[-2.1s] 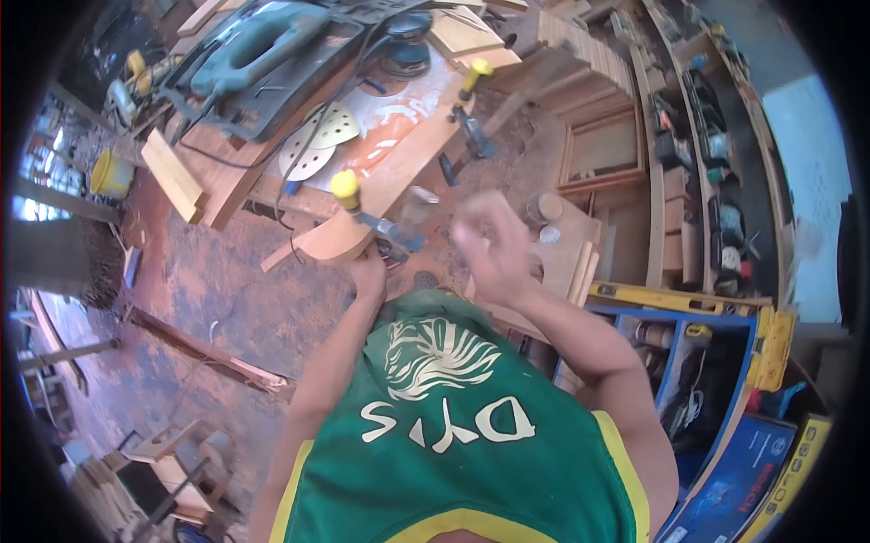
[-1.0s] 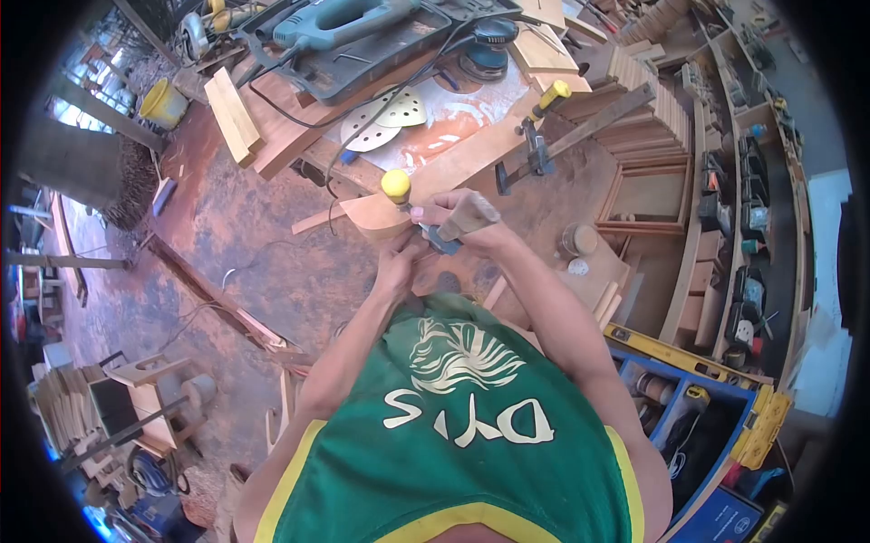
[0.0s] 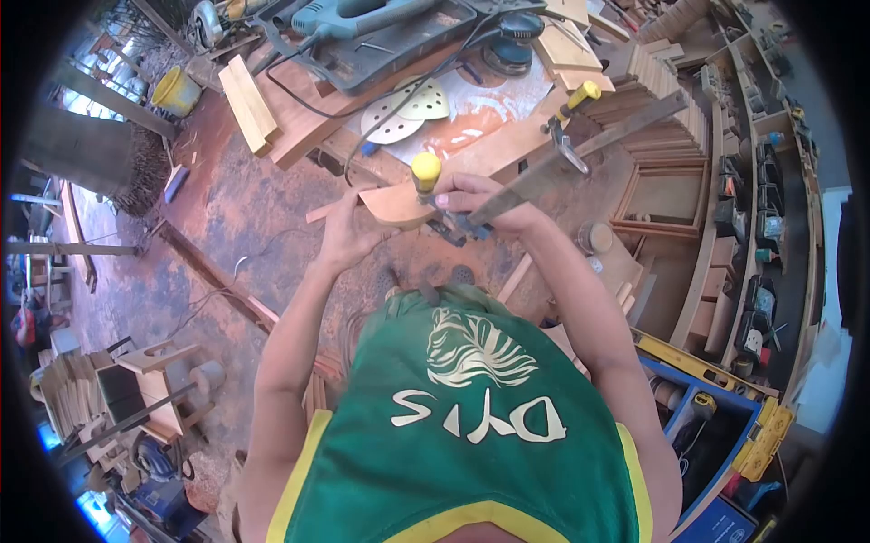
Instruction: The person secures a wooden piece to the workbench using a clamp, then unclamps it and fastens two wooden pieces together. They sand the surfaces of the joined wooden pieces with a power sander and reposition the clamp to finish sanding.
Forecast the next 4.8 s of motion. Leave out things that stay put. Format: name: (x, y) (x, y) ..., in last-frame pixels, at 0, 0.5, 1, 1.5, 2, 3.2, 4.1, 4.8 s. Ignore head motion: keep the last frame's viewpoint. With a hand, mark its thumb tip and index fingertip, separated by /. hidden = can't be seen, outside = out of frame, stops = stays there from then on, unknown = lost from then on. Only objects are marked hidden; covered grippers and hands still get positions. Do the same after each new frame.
pair of curved wooden pieces: (476, 160) (457, 158) (435, 157) (441, 151) (478, 149) (485, 161) (318, 172) (318, 172)
bar clamp with yellow handle: (478, 214) (492, 208) (461, 185) (461, 179) (574, 275) (539, 278) (518, 225) (540, 224)
bar clamp with yellow handle: (574, 138) (574, 138) (539, 89) (529, 84) (527, 71) (543, 90) (470, 55) (470, 55)
left hand: (394, 235)/(374, 185) (394, 229)/(367, 187) (400, 232)/(367, 193) (400, 227)/(380, 170) (415, 224)/(395, 170) (415, 227)/(398, 168) (447, 244)/(459, 241) (449, 234)/(456, 225)
right hand: (434, 202)/(432, 202) (431, 196)/(429, 197) (417, 183)/(415, 187) (421, 181)/(415, 181) (579, 257)/(564, 220) (549, 267)/(531, 222) (411, 215)/(408, 199) (418, 207)/(421, 188)

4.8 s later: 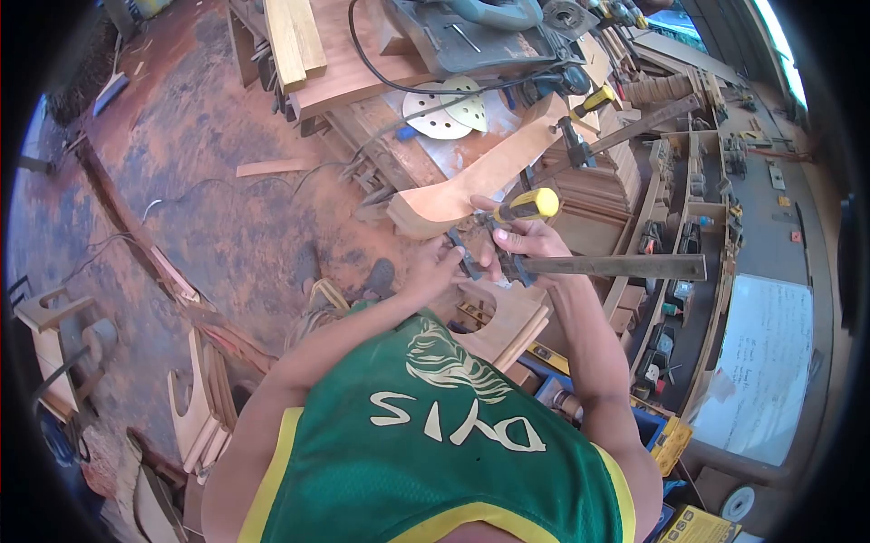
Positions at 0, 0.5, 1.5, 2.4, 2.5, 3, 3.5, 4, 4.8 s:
pair of curved wooden pieces: (483, 174) (483, 174) (483, 174) (497, 201) (492, 203) (515, 216) (608, 220) stops
bar clamp with yellow handle: (537, 258) (540, 248) (527, 220) (522, 198) (523, 192) (517, 189) (483, 169) (527, 174) (523, 172)
bar clamp with yellow handle: (591, 138) (591, 138) (591, 138) (591, 138) (591, 138) (591, 138) (616, 145) (626, 166) (626, 159)
left hand: (459, 247)/(460, 238) (461, 243)/(458, 229) (456, 235)/(456, 230) (461, 224)/(454, 218) (461, 224)/(453, 217) (461, 223)/(452, 214) (464, 238)/(456, 230) (567, 120)/(549, 157) (559, 174)/(538, 182)
right hand: (494, 231)/(475, 204) (508, 223)/(488, 198) (529, 169)/(497, 102) (515, 175)/(496, 136) (517, 172)/(494, 123) (507, 187)/(474, 128) (500, 210)/(511, 178) (498, 202)/(510, 170) (499, 200)/(509, 168)

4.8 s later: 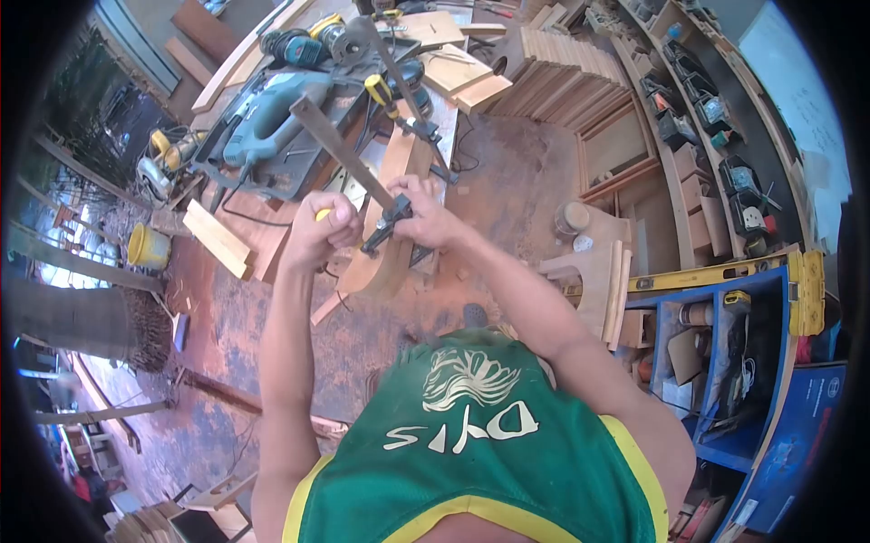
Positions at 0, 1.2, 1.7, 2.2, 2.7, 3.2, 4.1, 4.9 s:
pair of curved wooden pieces: (397, 197) (391, 186) (390, 196) (431, 130) (437, 146) (430, 158) (417, 174) (408, 183)
bar clamp with yellow handle: (381, 204) (386, 202) (389, 201) (439, 187) (491, 229) (457, 231) stops
bar clamp with yellow handle: (412, 115) (409, 114) (409, 114) (464, 117) (504, 155) (499, 178) stops
left hand: (339, 210)/(349, 222) (351, 203)/(342, 227) (354, 199)/(338, 227) (431, 192)/(404, 211) (521, 259)/(510, 251) (431, 291)/(373, 254) (434, 280)/(354, 267) (431, 276)/(355, 260)
right hand: (394, 233)/(391, 201) (397, 230)/(390, 197) (394, 233)/(390, 199) (492, 87)/(472, 84) (527, 159)/(506, 167) (516, 184)/(494, 197) (373, 71)/(409, 66) (390, 88)/(405, 57)

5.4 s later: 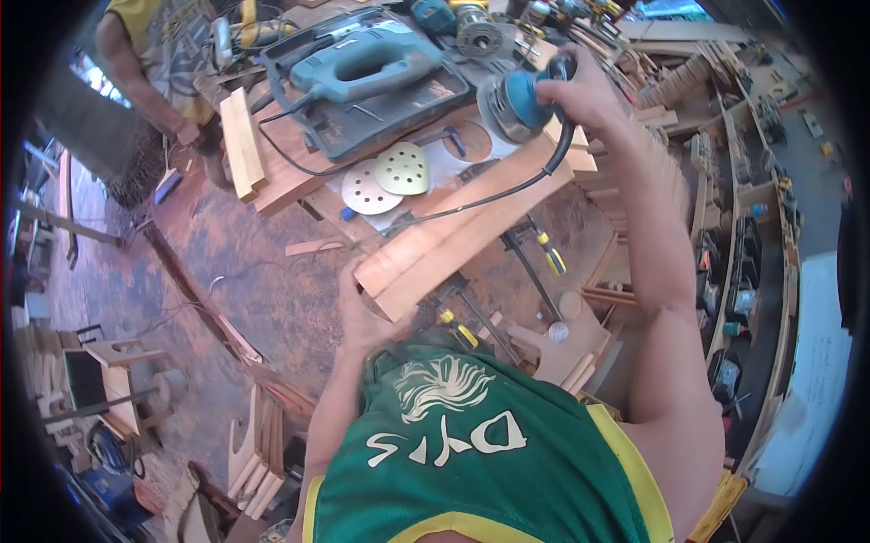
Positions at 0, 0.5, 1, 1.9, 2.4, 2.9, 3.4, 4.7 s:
pair of curved wooden pieces: (462, 224) (452, 181) (444, 174) (430, 183) (430, 183) (439, 178) (429, 191) (429, 184)
teal orbital sander: (521, 102) (603, 82) (506, 196) (447, 182) (453, 185) (463, 186) (456, 195) (447, 188)
narrow pale wooden strip: (235, 145) (235, 145) (235, 145) (229, 139) (221, 135) hidden hidden hidden
left hand: (413, 306)/(362, 256) (405, 263)/(344, 215) (399, 270)/(333, 223) (306, 180)/(288, 162) (292, 165)/(278, 147) (406, 269)/(350, 214) (410, 270)/(346, 219) (399, 256)/(329, 210)
right hand: (539, 86)/(563, 51) (667, 105)/(664, 14) (532, 217)/(533, 145) (478, 201)/(457, 133) (479, 207)/(455, 136) (485, 206)/(462, 139) (480, 207)/(455, 138) (463, 188)/(443, 137)

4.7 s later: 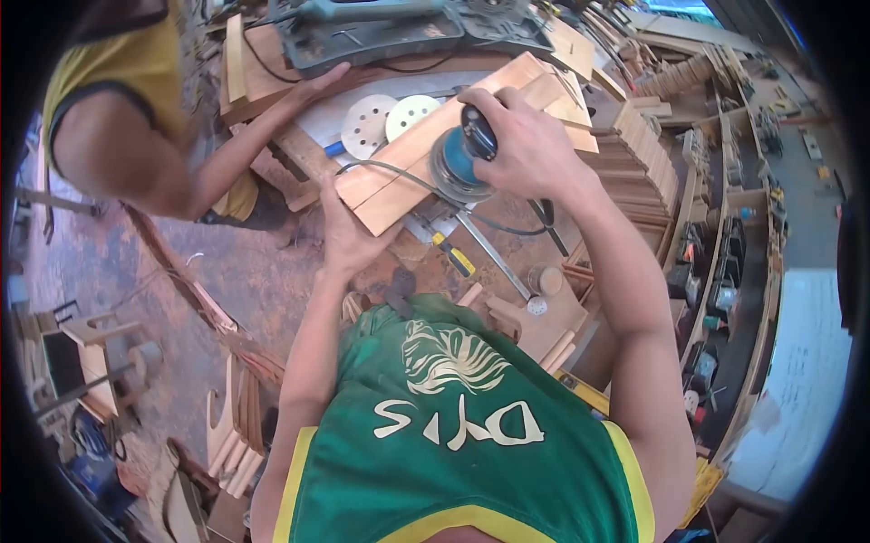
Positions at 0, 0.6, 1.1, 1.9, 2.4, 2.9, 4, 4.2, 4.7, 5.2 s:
pair of curved wooden pieces: (438, 149) (447, 150) (447, 150) (416, 142) (421, 146) (418, 144) (428, 144) stops
teal orbital sander: (465, 156) (496, 132) (490, 129) (450, 122) (476, 99) (446, 119) (454, 84) (466, 85) (467, 110) (487, 106)
left hand: (398, 225)/(324, 171) (405, 211)/(385, 132) (382, 288)/(347, 246) (397, 224)/(334, 170) (394, 227)/(344, 174) (394, 229)/(348, 172) (395, 227)/(352, 175) stops
right hand: (485, 158)/(467, 100) (512, 144)/(504, 80) (513, 143)/(515, 76) (464, 121)/(476, 79) (484, 95)/(498, 60) (462, 112)/(472, 72) (462, 75)/(479, 40) (475, 77)/(496, 43) (481, 104)/(501, 69) (495, 97)/(515, 65)

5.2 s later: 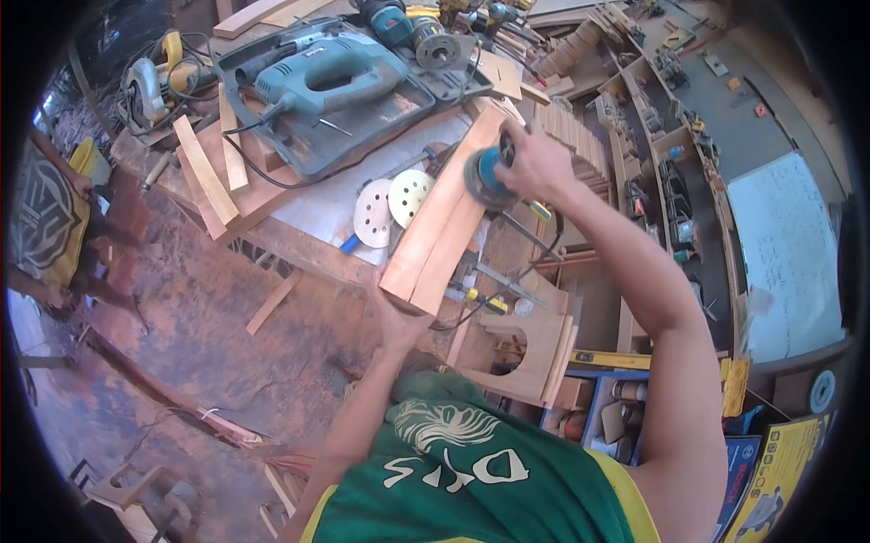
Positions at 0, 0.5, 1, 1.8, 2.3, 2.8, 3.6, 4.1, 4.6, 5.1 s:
teal orbital sander: (493, 172) (480, 144) (458, 153) (473, 150) (482, 170) (462, 143) (478, 168) (468, 204) (480, 182) (466, 218)
right hand: (500, 163)/(507, 130) (488, 138)/(496, 106) (466, 151)/(467, 113) (480, 144)/(483, 108) (494, 169)/(497, 133) (470, 138)/(475, 104) (487, 165)/(493, 130) (484, 206)/(479, 170) (494, 182)/(491, 151) (481, 222)/(477, 186)

